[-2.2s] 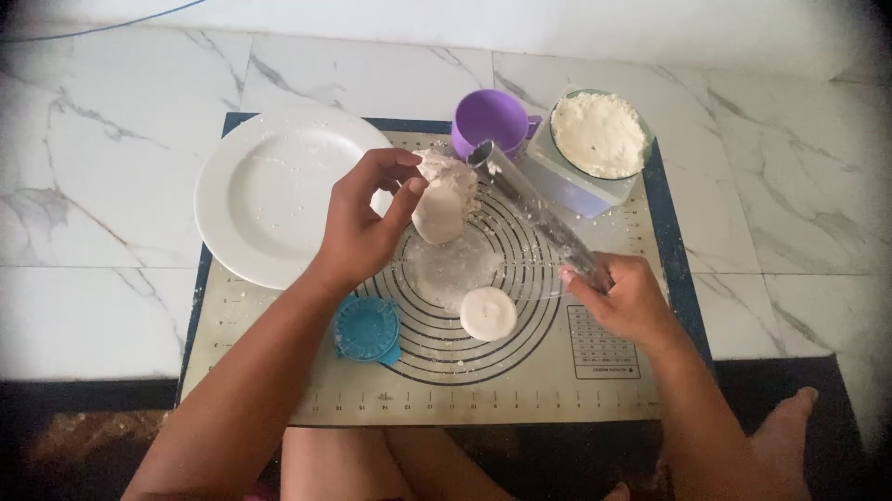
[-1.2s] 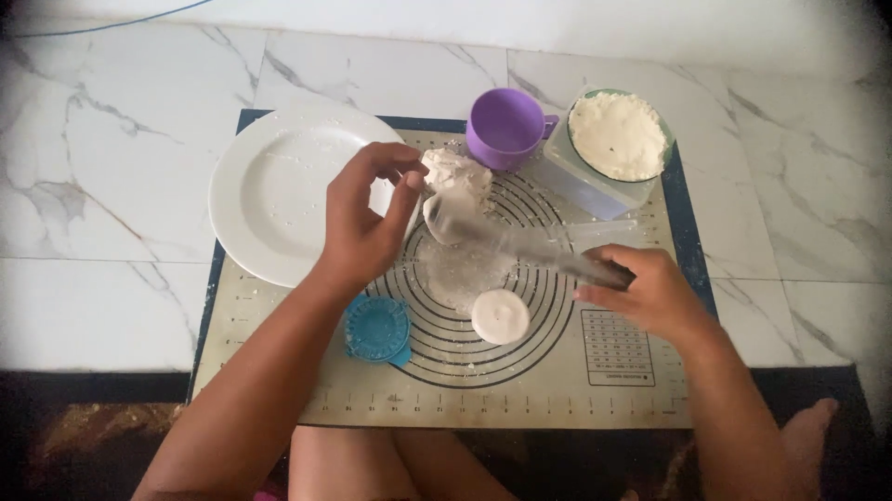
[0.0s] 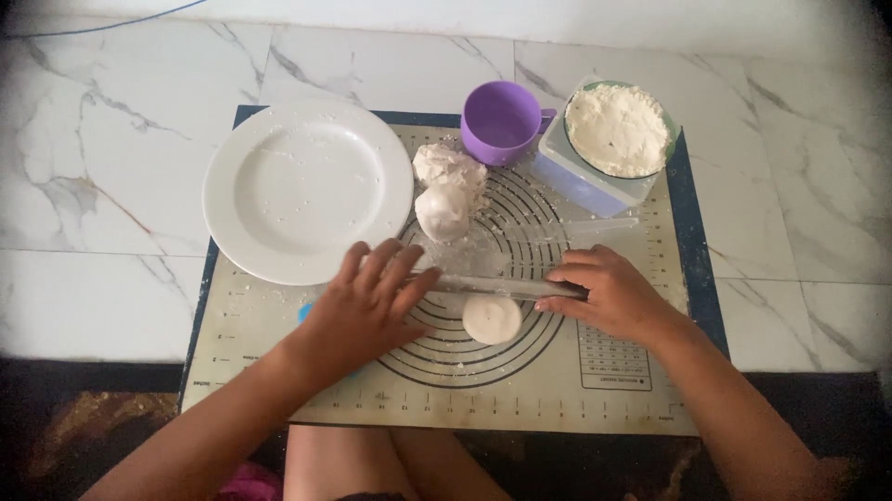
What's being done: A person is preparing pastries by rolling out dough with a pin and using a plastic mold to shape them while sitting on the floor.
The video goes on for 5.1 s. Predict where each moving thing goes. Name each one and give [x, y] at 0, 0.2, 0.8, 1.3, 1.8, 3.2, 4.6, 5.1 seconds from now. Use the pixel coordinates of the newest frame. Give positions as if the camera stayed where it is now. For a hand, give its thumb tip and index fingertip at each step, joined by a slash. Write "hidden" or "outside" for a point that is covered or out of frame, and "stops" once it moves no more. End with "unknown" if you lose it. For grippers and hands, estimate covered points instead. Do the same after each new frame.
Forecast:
metal rolling pin: [491, 285] [485, 285] [482, 292] [486, 304] [492, 322] [519, 303] [483, 293] [503, 289]
blue plastic dumpling mold: [318, 323] [287, 341] stops
left hand: [427, 336]/[430, 269] [396, 335]/[394, 259] [459, 349]/[458, 258] [459, 371]/[455, 286] [460, 402]/[457, 321] [507, 309]/[510, 292] [446, 194]/[456, 179] [444, 215]/[454, 164]
right hand: [540, 303]/[549, 286] [538, 304]/[548, 285] [530, 298]/[528, 252] [527, 314]/[527, 261] [540, 346]/[541, 283] [572, 319]/[564, 296] [556, 312]/[554, 292] [579, 305]/[575, 289]

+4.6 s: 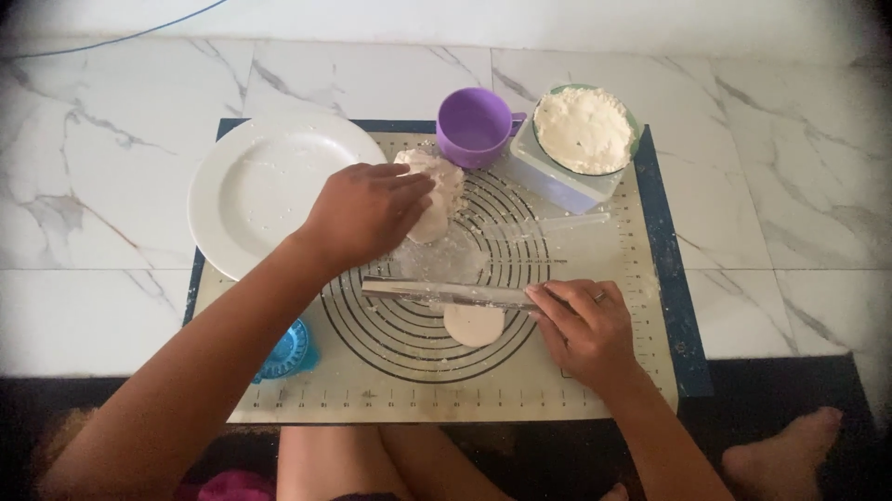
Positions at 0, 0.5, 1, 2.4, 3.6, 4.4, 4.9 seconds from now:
metal rolling pin: [461, 294] [482, 289] [556, 234] [539, 245] [536, 246] [488, 276] [494, 287]
left hand: [420, 199]/[430, 185] [419, 219]/[427, 170] [480, 319]/[468, 276] [490, 343]/[493, 296] [438, 351]/[459, 316] [459, 319]/[462, 239] [456, 327]/[469, 262]
right hand: [532, 309]/[529, 290] [555, 302]/[549, 286] [603, 279]/[606, 254] [591, 284]/[597, 263] [589, 286]/[595, 264] [542, 287]/[533, 265] [528, 315]/[529, 262]

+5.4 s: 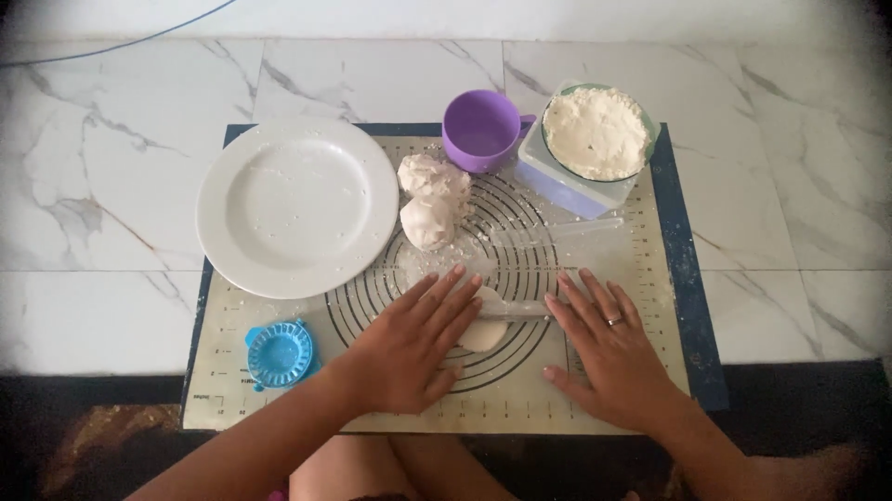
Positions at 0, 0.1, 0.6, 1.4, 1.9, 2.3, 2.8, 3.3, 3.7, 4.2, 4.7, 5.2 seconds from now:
metal rolling pin: [507, 309] [507, 311] [508, 332] [505, 345] [509, 366] [508, 363] [502, 367] [513, 277] [518, 253] [511, 261] [521, 277] [509, 267]
left hand: [458, 370]/[476, 297] [457, 378]/[476, 302] [459, 432]/[481, 347] [466, 297]/[477, 277] [490, 292]/[480, 280] [481, 328]/[491, 299] [447, 337]/[466, 307] [471, 295]/[475, 252] [491, 255]/[484, 244] [441, 168]/[441, 166] [442, 200]/[441, 178] [478, 274]/[481, 194]
right hand: [547, 366]/[549, 295] [547, 372]/[548, 301] [546, 414]/[561, 334] [557, 354]/[558, 327] [571, 350]/[571, 343] [572, 346]/[571, 339] [562, 360]/[561, 344] [564, 287]/[566, 267] [562, 262]/[565, 248] [575, 274]/[576, 257] [578, 291]/[582, 273] [558, 284]/[561, 263]

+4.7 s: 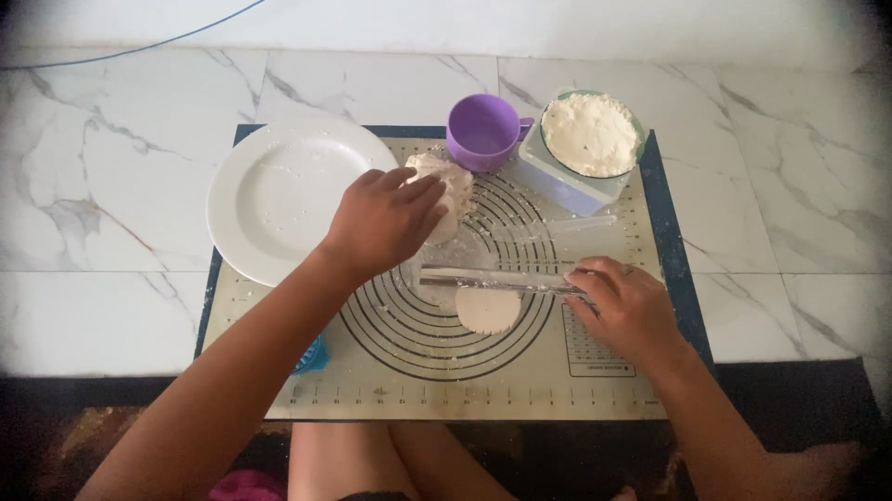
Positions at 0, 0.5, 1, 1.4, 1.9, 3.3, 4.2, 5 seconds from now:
metal rolling pin: [516, 281] [505, 271] [496, 282] [489, 281] [486, 294] [481, 348] [470, 362] [471, 361]
left hand: [443, 206]/[442, 185] [477, 275]/[480, 200] [479, 314]/[493, 237] [466, 312]/[480, 241] [463, 317]/[475, 261] [462, 321]/[463, 277] [472, 295]/[463, 292] [494, 307]/[500, 293]
right hand: [570, 294]/[574, 277] [552, 287]/[554, 268] [536, 296]/[534, 272] [520, 291]/[514, 271] [516, 280]/[514, 246] [527, 354]/[516, 341] [538, 356]/[529, 349] [541, 356]/[528, 347]

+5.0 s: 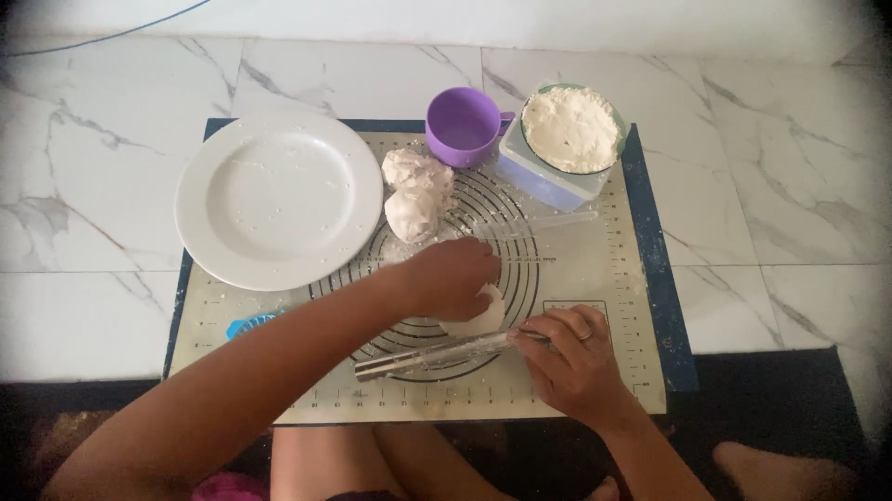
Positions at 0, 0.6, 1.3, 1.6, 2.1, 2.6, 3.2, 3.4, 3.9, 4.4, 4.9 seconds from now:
metal rolling pin: [454, 351] [454, 348] [453, 352] [452, 356] [473, 278] [472, 277] [465, 300] [465, 305] [458, 331] [455, 352] [461, 343]
flat dough disc: [472, 308] [468, 307] [471, 301] [476, 313] [468, 311] [468, 311] [465, 323] [464, 320] [460, 326] stops
left hand: [479, 295]/[485, 282] [473, 303]/[465, 293] [463, 305]/[476, 287] [456, 334]/[482, 316] [446, 292]/[449, 261] [432, 284]/[437, 260] [427, 326]/[452, 279] [425, 341]/[457, 285] [429, 407]/[446, 331] [430, 454]/[445, 380] [418, 379]/[426, 331]
right hand: [525, 346]/[512, 336] [524, 344]/[511, 334] [523, 345]/[514, 338] [525, 347]/[512, 339] [530, 289]/[517, 269] [508, 287]/[498, 269] [497, 291]/[495, 253] [499, 304]/[496, 264] [496, 364]/[503, 302] [501, 400]/[507, 340] [516, 349]/[499, 330]

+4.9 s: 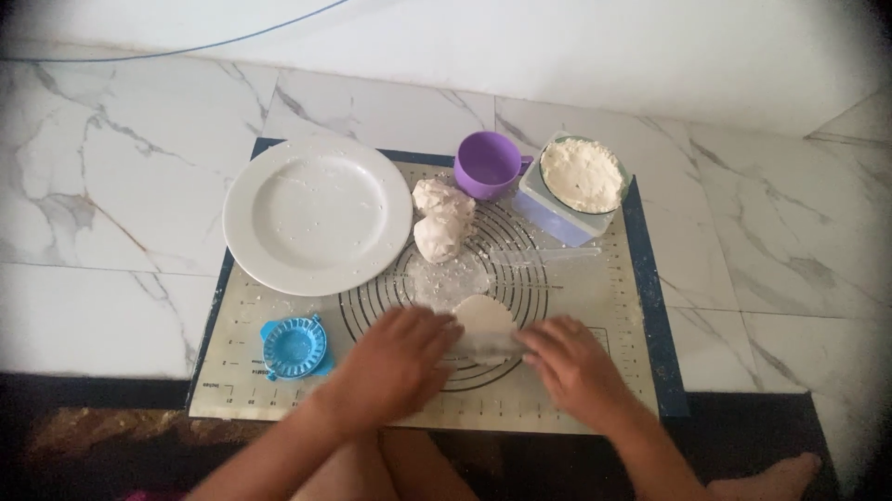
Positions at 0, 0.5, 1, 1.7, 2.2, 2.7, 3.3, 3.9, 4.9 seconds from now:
metal rolling pin: [485, 341] [485, 295] [484, 318] [475, 356] [551, 263] [558, 257] [566, 273] stops
blue plastic dumpling mold: [295, 347] [295, 347] [295, 347] [295, 347] [295, 347] [311, 346] [386, 250] [439, 198] [438, 210]
left hand: [449, 368]/[459, 326] [454, 300]/[457, 277] [456, 356]/[477, 304] [427, 436]/[453, 370] [303, 346]/[272, 317] [296, 343]/[284, 324] [378, 261]/[380, 229] [441, 198]/[434, 165] [434, 205]/[432, 173]
right hand: [530, 351]/[516, 333] [519, 308]/[513, 287] [509, 358]/[510, 301] [520, 371]/[514, 339] [593, 308]/[598, 281] [597, 298]/[604, 272] [491, 316]/[482, 286] [474, 314]/[472, 295] [468, 347]/[463, 321]

